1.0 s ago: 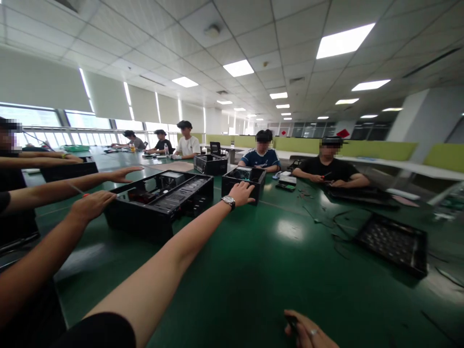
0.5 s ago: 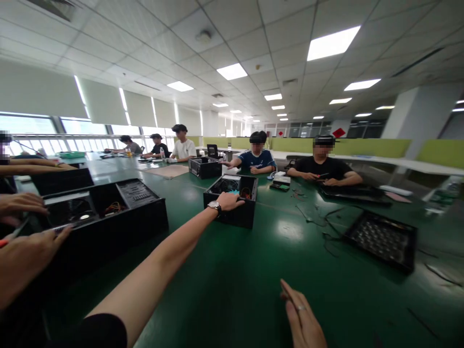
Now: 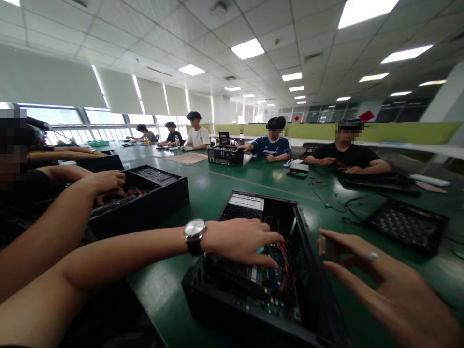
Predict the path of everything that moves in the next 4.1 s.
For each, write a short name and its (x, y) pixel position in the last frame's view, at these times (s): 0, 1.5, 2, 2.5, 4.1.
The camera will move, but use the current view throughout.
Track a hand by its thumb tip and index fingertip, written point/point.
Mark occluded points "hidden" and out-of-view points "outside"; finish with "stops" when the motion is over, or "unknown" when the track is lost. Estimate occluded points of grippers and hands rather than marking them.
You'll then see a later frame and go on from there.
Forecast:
black computer case with white-labelled power supply: (257, 266) (253, 272) (253, 272) (246, 251) (190, 177)
CPU cooler with teal fan: (259, 251) (247, 225) (252, 249) (235, 232) hidden
left hand: (279, 272)/(285, 248) (240, 248)/(262, 213) (262, 303)/(265, 263) (237, 294)/(240, 274) (284, 271)/(269, 254)
right hand: (330, 263)/(323, 235) (258, 258)/(255, 250) unknown

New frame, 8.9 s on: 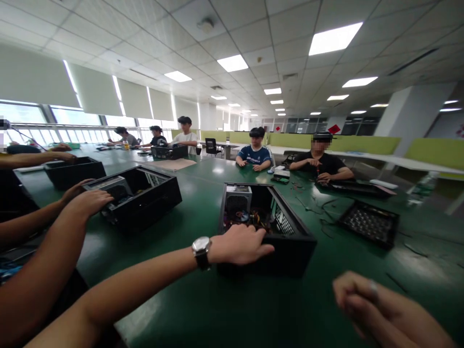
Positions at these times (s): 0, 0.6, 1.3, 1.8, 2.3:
black computer case with yellow-labelled power supply: (261, 227) (269, 274) (269, 274) (259, 249) (229, 227)
dark CPU cooler with orange hub: (238, 218) (238, 253) (238, 247) (228, 252) (228, 252)
left hand: (274, 242)/(260, 238) (237, 270)/(257, 245) (228, 261)/(248, 238) (238, 319)/(243, 295) (204, 257)/(206, 239)
right hand: (324, 281)/(328, 299) (258, 251)/(263, 250) (250, 242)/(252, 239) unknown

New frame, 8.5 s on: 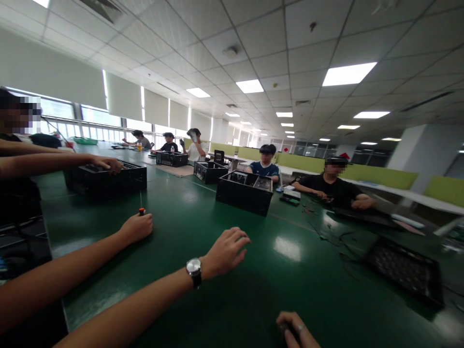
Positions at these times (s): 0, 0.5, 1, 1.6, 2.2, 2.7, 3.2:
large black computer case with drive bays: (245, 191) (242, 200) (245, 251) outside outside (252, 330) (198, 249)
black CPU cooler with white hub: hidden hidden hidden (210, 303) (195, 282) (208, 298) (208, 298)
left hand: (244, 250)/(250, 242) (244, 198)/(242, 192) (270, 314)/(251, 272) (208, 328)/(229, 282) (191, 301)/(206, 265) unknown

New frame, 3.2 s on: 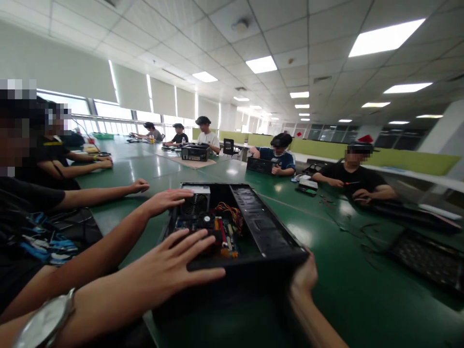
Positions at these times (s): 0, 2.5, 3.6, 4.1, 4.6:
black computer case with white-labelled power supply: hidden outside outside outside (216, 230)
large black computer case with drive bays: (232, 242) (177, 229) (177, 229) (177, 229) hidden
CPU cooler with teal fan: hidden (268, 311) (259, 305) (137, 202) (137, 202)
left hand: (183, 267)/(220, 267) outside/(307, 304) outside/(294, 311) outside (186, 257)/(200, 244)
right hand: (287, 240)/(286, 238) (338, 318)/(316, 293) (317, 329)/(300, 317) unknown

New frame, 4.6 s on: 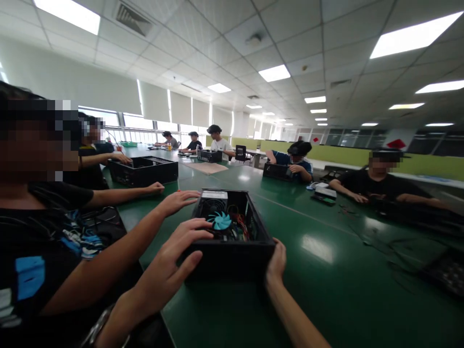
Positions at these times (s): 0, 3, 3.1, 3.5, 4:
black computer case with white-labelled power supply: (228, 235) (162, 213) stops
black computer case with yellow-labelled power supply: hidden (272, 215) (276, 230) (271, 332) (271, 332)
dark CPU cooler with orange hub: hidden hidden hidden (259, 322) (268, 299)
left hand: (203, 254)/(216, 244) (281, 223)/(280, 213) (286, 253)/(285, 234) (275, 334)/(285, 298) (248, 300)/(277, 279)

